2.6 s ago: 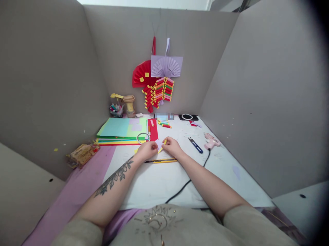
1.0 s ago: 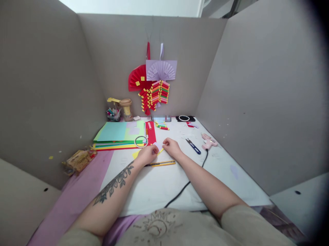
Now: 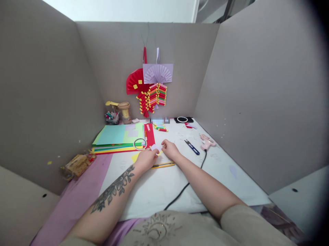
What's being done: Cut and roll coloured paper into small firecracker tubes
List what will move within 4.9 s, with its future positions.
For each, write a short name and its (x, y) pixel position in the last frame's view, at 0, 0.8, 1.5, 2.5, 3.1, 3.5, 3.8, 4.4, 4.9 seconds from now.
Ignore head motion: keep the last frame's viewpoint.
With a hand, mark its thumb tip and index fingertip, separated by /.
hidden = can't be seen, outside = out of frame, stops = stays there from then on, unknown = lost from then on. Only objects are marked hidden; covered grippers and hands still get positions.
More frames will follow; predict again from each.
small lilac paper square: (156, 148) (152, 141) (149, 139) (146, 139) (148, 139) (148, 140) (147, 140) (159, 151) (155, 157)
thin yellow paper strip: (160, 152) (158, 146) (155, 144) (154, 142) (154, 143) (154, 144) (153, 145) (160, 158) (160, 151)
dark blue thread snips: (192, 148) (192, 148) (177, 143) (162, 145) (162, 145) (162, 145) (173, 138) (186, 144) (186, 144)
left hand: (154, 157)/(158, 153) (155, 149)/(154, 146) (153, 147)/(152, 145) (152, 146)/(151, 144) (153, 147)/(152, 145) (153, 147)/(153, 145) (153, 147)/(152, 146) (155, 156)/(158, 155) (154, 149)/(155, 143)
right hand: (163, 149)/(162, 146) (165, 142)/(167, 139) (183, 148)/(179, 145) (162, 146)/(162, 151) (162, 145)/(161, 150) (162, 144)/(159, 148) (172, 141)/(171, 140) (161, 150)/(160, 139) (158, 154)/(156, 143)

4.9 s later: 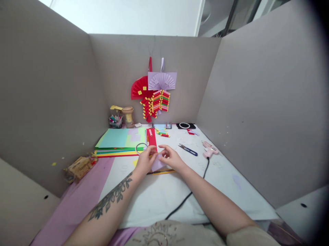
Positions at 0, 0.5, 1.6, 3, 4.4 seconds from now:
small lilac paper square: (158, 163) (164, 158) (161, 158) stops
thin yellow paper strip: hidden (146, 157) (155, 158) (165, 158) (164, 159)
left hand: (157, 154)/(157, 148) (143, 162)/(142, 160) (150, 160)/(149, 162) (158, 160)/(159, 158) (157, 160)/(159, 158)
right hand: (160, 159)/(159, 148) (167, 155)/(167, 148) (159, 156)/(158, 153) (166, 157)/(167, 154) (167, 158)/(167, 156)

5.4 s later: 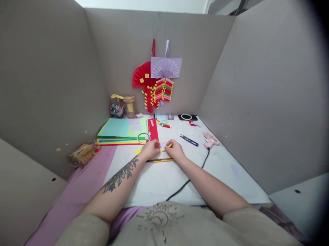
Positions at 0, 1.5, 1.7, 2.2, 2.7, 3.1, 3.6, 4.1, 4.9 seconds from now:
small lilac paper square: (163, 146) (166, 144) (166, 144) (166, 139) (161, 136) (156, 133) (152, 132) (151, 132) (156, 132)
thin yellow paper strip: hidden hidden hidden (165, 134) (159, 131) (153, 129) (147, 128) (147, 128) (152, 128)
thin yellow paper strip: (165, 149) (167, 149) (167, 148) (165, 144) (163, 143) (158, 139) (155, 136) (154, 137) (160, 137)
dark blue thread snips: (189, 140) (189, 140) (189, 140) (189, 140) (189, 140) (189, 140) (185, 136) (178, 134) (167, 139)
left hand: (158, 151)/(160, 147) (159, 151)/(164, 150) (162, 151)/(165, 153) (153, 146)/(155, 145) (159, 144)/(157, 145) (155, 141)/(152, 141) (152, 140)/(150, 139) (152, 140)/(150, 140) (157, 141)/(154, 140)
right hand: (167, 148)/(168, 146) (172, 148)/(170, 145) (167, 148)/(169, 145) (171, 141)/(173, 139) (169, 140)/(171, 137) (170, 140)/(172, 137) (182, 138)/(183, 136) (178, 137)/(178, 138) (166, 139)/(163, 142)

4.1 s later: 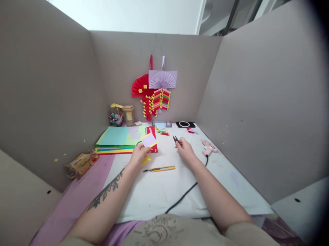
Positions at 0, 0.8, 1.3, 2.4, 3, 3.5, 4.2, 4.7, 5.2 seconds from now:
small lilac paper square: (149, 141) (154, 141) (154, 142) (165, 143) (162, 146) stops
thin yellow paper strip: (147, 136) (151, 136) (151, 136) (164, 138) (161, 141) stops
thin yellow paper strip: (153, 145) (159, 145) (159, 146) (165, 150) (164, 152) stops
dark blue thread snips: (177, 141) (166, 147) (166, 148) (190, 152) stops
yellow and red snack bag: (81, 165) (81, 165) (81, 165) (81, 165) (81, 165) (85, 165) (87, 166) stops
left hand: (151, 149)/(149, 148) (156, 149)/(153, 148) (156, 149)/(153, 150) (160, 156)/(157, 154) unknown
right hand: (177, 144)/(177, 145) (165, 147)/(162, 150) (166, 146)/(163, 150) (169, 145)/(172, 147) (168, 147)/(170, 149) stops

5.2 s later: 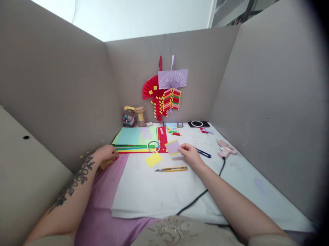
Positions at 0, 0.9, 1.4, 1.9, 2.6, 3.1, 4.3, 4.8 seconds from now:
left hand: (116, 156)/(116, 158) (115, 157)/(115, 158) (114, 159)/(117, 159) (116, 158)/(117, 158) (120, 156)/(118, 157) (117, 154)/(118, 154) (150, 210)/(157, 206) unknown

